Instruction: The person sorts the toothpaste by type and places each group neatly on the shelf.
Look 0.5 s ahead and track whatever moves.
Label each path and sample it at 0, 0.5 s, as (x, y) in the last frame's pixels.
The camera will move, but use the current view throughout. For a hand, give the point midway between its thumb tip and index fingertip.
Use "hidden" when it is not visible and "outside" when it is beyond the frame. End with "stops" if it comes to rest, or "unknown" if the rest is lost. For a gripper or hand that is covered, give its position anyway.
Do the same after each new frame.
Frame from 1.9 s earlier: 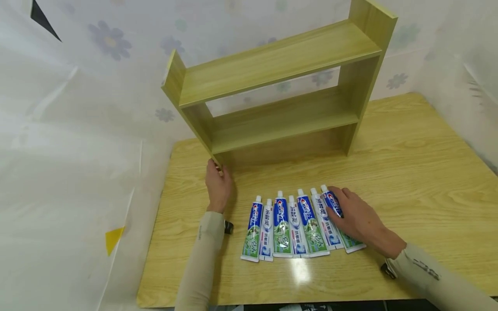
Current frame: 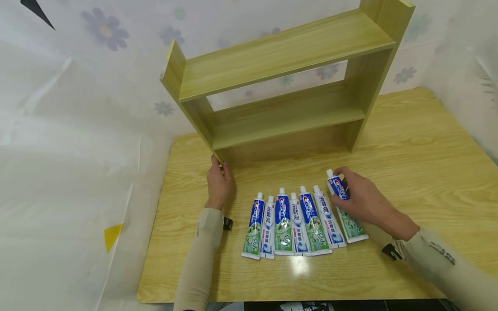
blue and green toothpaste tube: (345, 206) (348, 184)
right hand: (335, 186) (338, 161)

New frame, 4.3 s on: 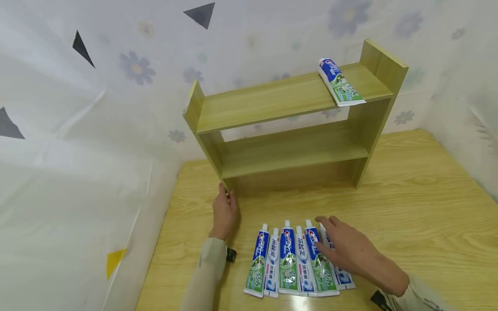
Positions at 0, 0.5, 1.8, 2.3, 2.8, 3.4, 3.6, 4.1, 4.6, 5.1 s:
white toothpaste tube: (335, 257) (333, 256) (337, 222) (339, 213) (337, 187) (336, 169) (335, 165) (325, 155) (324, 149) (324, 143)
right hand: (316, 232) (322, 240) (327, 206) (329, 195) (327, 172) (328, 154) (327, 151) (320, 141) (321, 136) (323, 134)

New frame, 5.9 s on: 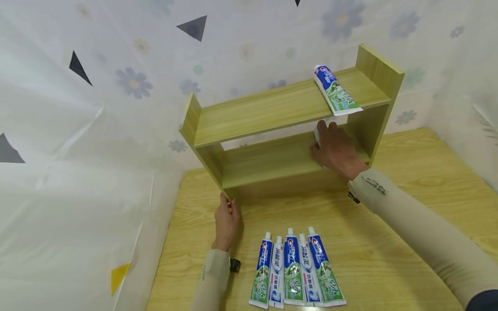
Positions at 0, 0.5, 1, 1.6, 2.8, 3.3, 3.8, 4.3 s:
right hand: (323, 139) (324, 135) (329, 138) (336, 165) (312, 231) (309, 238) (311, 241) (310, 245)

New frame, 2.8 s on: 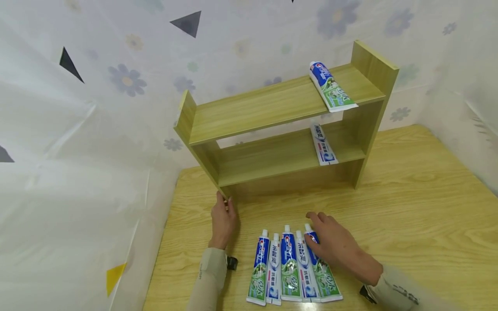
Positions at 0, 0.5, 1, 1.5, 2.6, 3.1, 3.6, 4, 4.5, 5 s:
blue and green toothpaste tube: (321, 264) (320, 265) (321, 264) (321, 264) (320, 254) (321, 237) (318, 213) (311, 197) (306, 178) (300, 156)
right hand: (309, 227) (305, 234) (308, 237) (306, 241) (305, 229) (305, 211) (303, 188) (297, 172) (292, 152) (285, 128)

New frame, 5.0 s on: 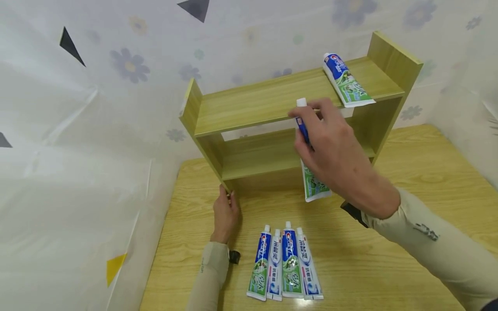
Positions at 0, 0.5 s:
blue and green toothpaste tube: (312, 152) (309, 129)
right hand: (297, 123) (294, 97)

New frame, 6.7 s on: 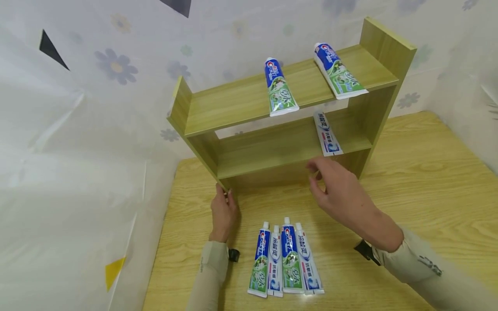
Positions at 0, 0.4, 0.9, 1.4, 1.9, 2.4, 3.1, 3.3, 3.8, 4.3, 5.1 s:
white toothpaste tube: (307, 258) (307, 258) (307, 258) (312, 261) (314, 262) (314, 261) (315, 238) (315, 229) (308, 214) (306, 191) (298, 171)
right hand: (311, 174) (304, 199) (299, 231) (299, 238) (300, 239) (301, 237) (304, 214) (304, 205) (298, 191) (297, 169) (290, 152)

